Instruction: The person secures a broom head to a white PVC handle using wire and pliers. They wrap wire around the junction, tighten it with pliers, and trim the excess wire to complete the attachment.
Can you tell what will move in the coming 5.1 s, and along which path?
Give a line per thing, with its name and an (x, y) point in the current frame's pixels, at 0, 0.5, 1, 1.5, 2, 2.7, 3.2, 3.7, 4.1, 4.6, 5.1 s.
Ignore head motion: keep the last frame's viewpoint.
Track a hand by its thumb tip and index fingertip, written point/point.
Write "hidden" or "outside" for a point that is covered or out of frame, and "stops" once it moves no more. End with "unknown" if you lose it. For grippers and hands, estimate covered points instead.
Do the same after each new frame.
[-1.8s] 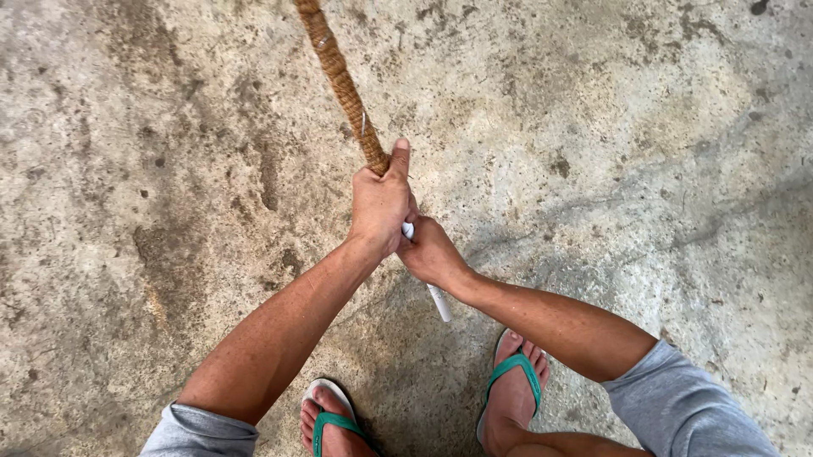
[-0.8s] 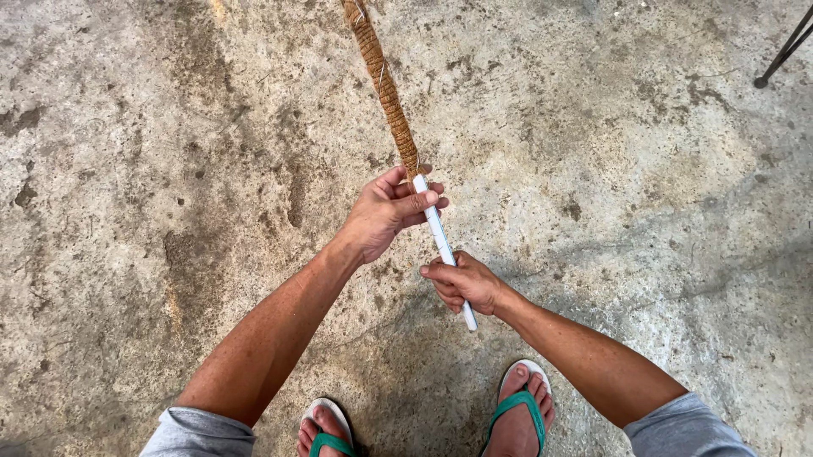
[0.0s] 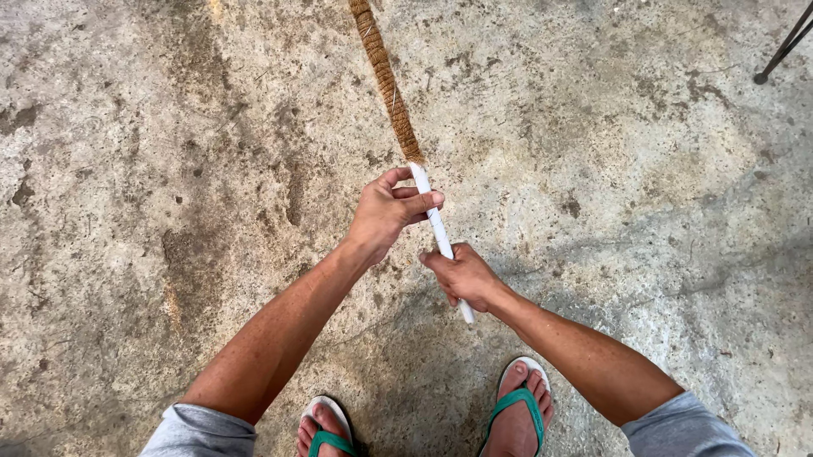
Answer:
left hand: (431, 200)/(420, 178) (435, 201)/(435, 188) (433, 198)/(442, 185) (429, 196)/(437, 186) (431, 191)/(434, 184) (425, 189)/(429, 183) (423, 189)/(433, 178) (420, 192)/(430, 179) (426, 191)/(431, 183) (427, 194)/(434, 186) (436, 201)/(440, 192)

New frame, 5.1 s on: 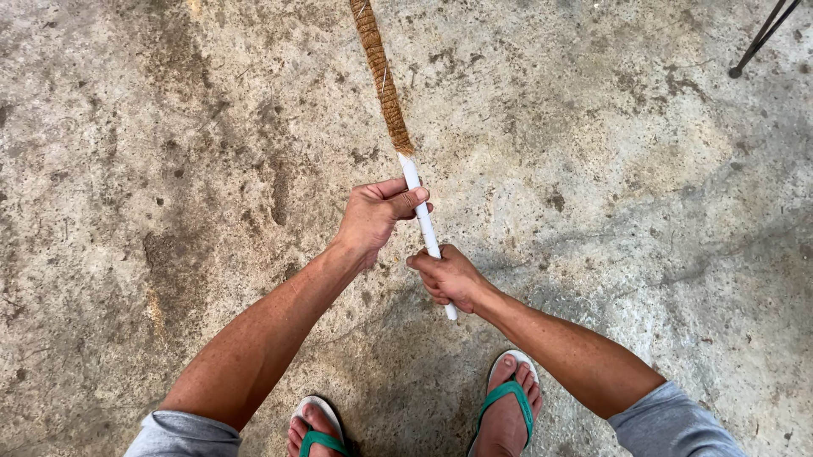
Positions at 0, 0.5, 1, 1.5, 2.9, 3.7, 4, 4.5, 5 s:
coir-wrapped broom head on white PVC handle: (405, 154) (412, 149) (409, 148) (416, 145) (415, 149) (407, 153) (429, 148) (383, 173) (381, 176)
left hand: (421, 195)/(425, 187) (419, 194)/(429, 181) (426, 197)/(428, 185) (419, 193)/(430, 181) (429, 203)/(431, 188) (430, 209)/(424, 197) (408, 168)/(393, 141) (333, 93)/(348, 89) (334, 96)/(346, 95)
right hand: (410, 259)/(427, 272) (415, 267)/(431, 276) (411, 262)/(425, 273) (415, 264)/(435, 274) (413, 258)/(428, 271) (413, 256)/(427, 271) (427, 253)/(439, 264) (418, 278)/(435, 286) (417, 277)/(434, 286)

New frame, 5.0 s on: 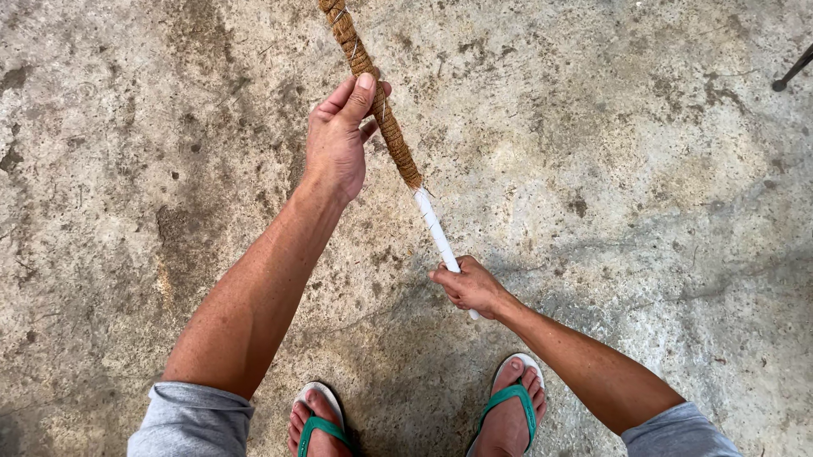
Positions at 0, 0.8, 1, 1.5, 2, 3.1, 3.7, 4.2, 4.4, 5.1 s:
coir-wrapped broom head on white PVC handle: (405, 169) (397, 174) (394, 172) (391, 171) (394, 171) (397, 175) (394, 171) (389, 170) (388, 171) (446, 151)
left hand: (367, 82)/(378, 82) (346, 88)/(356, 94) (346, 86)/(354, 89) (343, 90)/(343, 86) (338, 84)/(353, 83) (349, 93)/(352, 81) (347, 92)/(350, 83) (347, 92)/(348, 88) (344, 97)/(345, 93) (396, 165)/(389, 146)
right hand: (431, 274)/(448, 285) (434, 295)/(462, 297) (430, 290)/(455, 296) (432, 279)/(446, 292) (430, 288)/(454, 293) (432, 288)/(454, 294) (433, 283)/(451, 294) (435, 278)/(449, 291) (437, 273)/(448, 288) (452, 271)/(478, 278)

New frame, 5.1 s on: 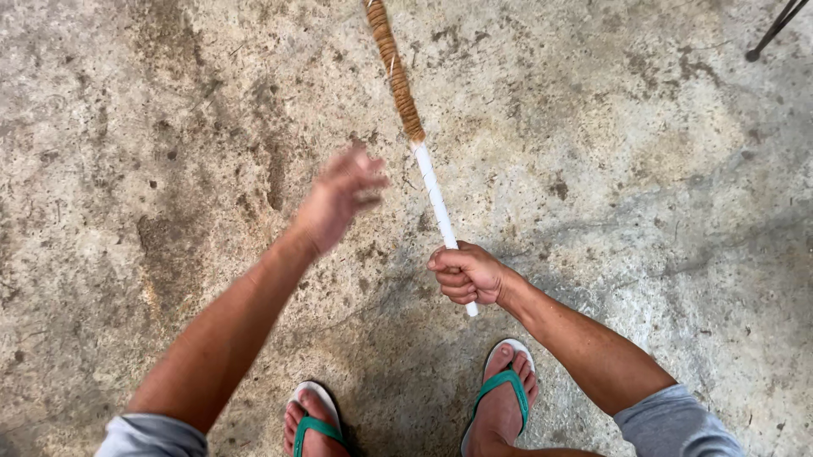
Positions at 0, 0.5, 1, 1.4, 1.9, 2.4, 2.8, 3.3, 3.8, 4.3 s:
coir-wrapped broom head on white PVC handle: (418, 142) (406, 155) (405, 156) (368, 175) (369, 173) (381, 172) (368, 182) (390, 177) (383, 182) (386, 175)
left hand: (365, 160)/(360, 141) (427, 219)/(442, 210) (441, 211)/(444, 202) (433, 225)/(422, 251) (418, 196)/(428, 230) (436, 206)/(422, 235) (416, 201)/(419, 232) (434, 204)/(424, 238) (422, 201)/(427, 229) (398, 200)/(431, 211)
right hand: (433, 262)/(458, 268) (433, 276)/(457, 281) (439, 255)/(444, 267) (424, 308)/(453, 306) (429, 281)/(432, 279) (423, 292)/(433, 291) (433, 282)/(434, 282) (426, 295)/(431, 295) (432, 284)/(436, 291) (424, 305)/(453, 306)

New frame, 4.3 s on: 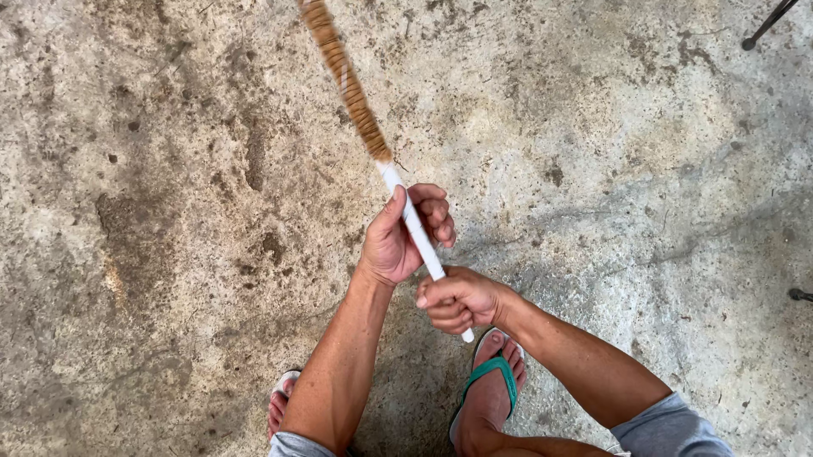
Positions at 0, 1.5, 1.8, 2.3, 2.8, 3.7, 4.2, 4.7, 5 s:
coir-wrapped broom head on white PVC handle: (384, 159) (375, 143) (354, 134) (331, 121) (326, 123) (333, 133) (324, 139) (348, 148) (360, 154)
left hand: (398, 187)/(433, 200) (413, 175)/(414, 210) (395, 167)/(400, 206) (373, 153)/(378, 199) (372, 159)/(377, 202) (382, 163)/(390, 202) (377, 164)/(385, 204) (400, 172)/(415, 212) (416, 178)/(437, 214)
right hand: (421, 300)/(451, 301) (414, 272)/(434, 284) (416, 267)/(420, 274) (427, 277)/(402, 258) (417, 278)/(402, 275) (415, 273)/(411, 265) (418, 267)/(417, 248) (422, 254)/(422, 234) (429, 247)/(429, 223)

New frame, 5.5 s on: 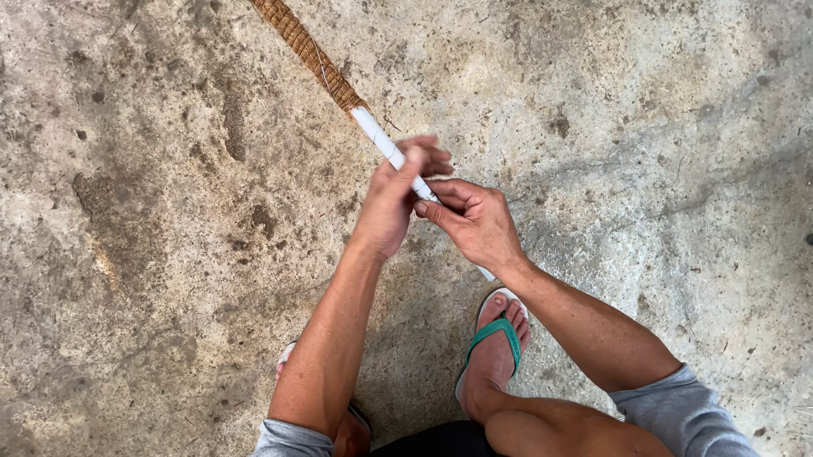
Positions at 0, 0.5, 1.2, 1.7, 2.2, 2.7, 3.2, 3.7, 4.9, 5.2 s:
coir-wrapped broom head on white PVC handle: (357, 110) (345, 135) (365, 128) (366, 125) (375, 124) (373, 125) (384, 130) (405, 138) (405, 137) (411, 153)
left hand: (410, 149)/(432, 144) (337, 140)/(376, 107) (382, 120)/(391, 115) (386, 121)/(390, 122) (399, 121)/(400, 118) (396, 123)/(399, 117) (404, 129)/(409, 124) (425, 145)/(433, 137) (424, 143)/(414, 129) (412, 164)/(420, 130)
right hand: (424, 210)/(421, 191) (425, 229)/(414, 220) (415, 223)/(417, 213) (419, 221)/(418, 200) (417, 217)/(416, 193) (418, 212)/(417, 186) (422, 203)/(426, 175) (423, 187)/(430, 162) (422, 193)/(427, 183) (432, 202)/(425, 187)

